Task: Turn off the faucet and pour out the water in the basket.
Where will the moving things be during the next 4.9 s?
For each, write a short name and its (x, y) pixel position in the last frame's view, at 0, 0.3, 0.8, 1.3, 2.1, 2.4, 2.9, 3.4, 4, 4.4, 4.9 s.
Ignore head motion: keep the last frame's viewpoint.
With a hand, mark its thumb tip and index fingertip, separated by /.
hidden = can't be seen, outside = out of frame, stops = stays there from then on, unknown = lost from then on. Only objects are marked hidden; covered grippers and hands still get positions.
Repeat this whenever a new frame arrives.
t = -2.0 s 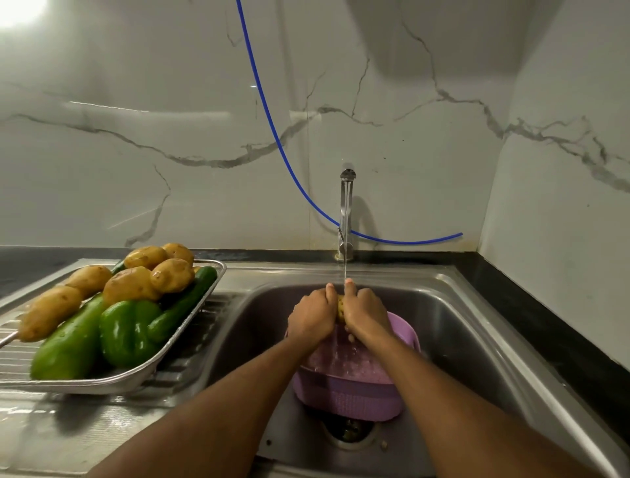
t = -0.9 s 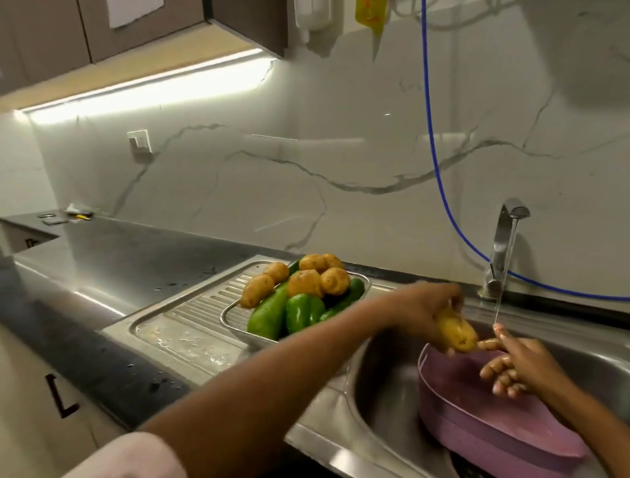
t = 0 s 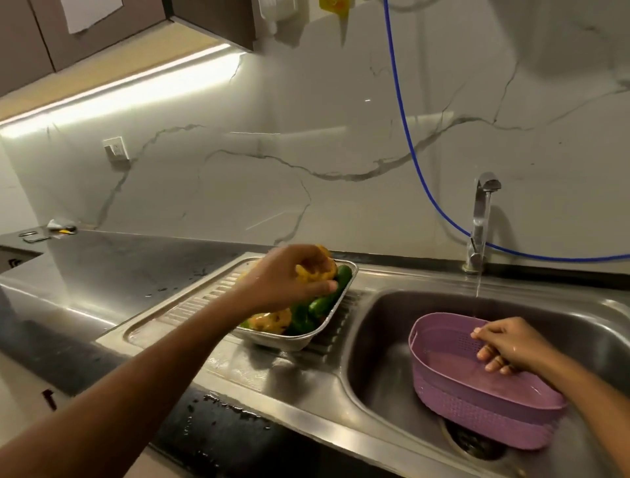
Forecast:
pink plastic basket: (484, 382) (484, 382) (486, 376) (485, 375) (485, 361) (471, 345) (477, 331) (490, 337) (427, 200) (333, 174) (332, 207)
left hand: (337, 287)/(330, 272) (453, 306)/(445, 294) (429, 343)/(415, 342) (428, 349)/(418, 346) (452, 361)/(415, 309) (439, 301)/(402, 300) (421, 294)/(417, 289) (418, 280)/(427, 295) (354, 172)/(368, 182) (292, 141)/(300, 156) (307, 199)/(306, 186)
right hand: (481, 337)/(477, 341) (495, 314)/(492, 324) (465, 257)/(487, 277) (481, 255)/(478, 274) (567, 349)/(561, 352) (542, 343)/(537, 319) (553, 320)/(562, 314) (561, 301)/(569, 313) (495, 162)/(484, 191) (356, 171)/(379, 173) (357, 195)/(379, 203)

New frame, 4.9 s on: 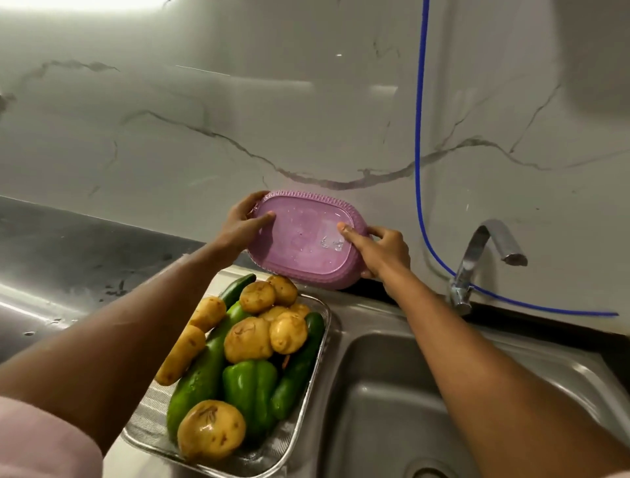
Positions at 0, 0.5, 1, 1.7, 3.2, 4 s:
pink plastic basket: (306, 239) (310, 239) (316, 240) (321, 243) (310, 260) (316, 254)
metal tray of vegetables: (239, 373) (239, 373) (239, 373) (235, 381) (225, 388) (225, 388)
left hand: (272, 213)/(270, 194) (286, 199)/(266, 179) (282, 200)/(281, 187) (283, 204)/(283, 196) (262, 227)/(266, 221) (284, 244)/(278, 204)
right hand: (340, 225)/(362, 229) (342, 223)/(379, 217) (338, 258)/(341, 261) (328, 328)/(317, 336) (341, 283)/(342, 306) (314, 300)/(328, 298)

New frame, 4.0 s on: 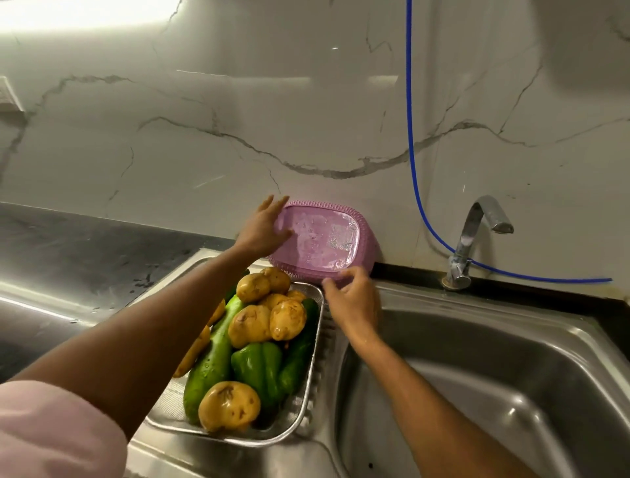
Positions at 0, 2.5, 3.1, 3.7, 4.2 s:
left hand: (293, 232)/(286, 195) (209, 452)/(209, 466) outside outside outside
right hand: (323, 279)/(337, 277) outside outside outside outside

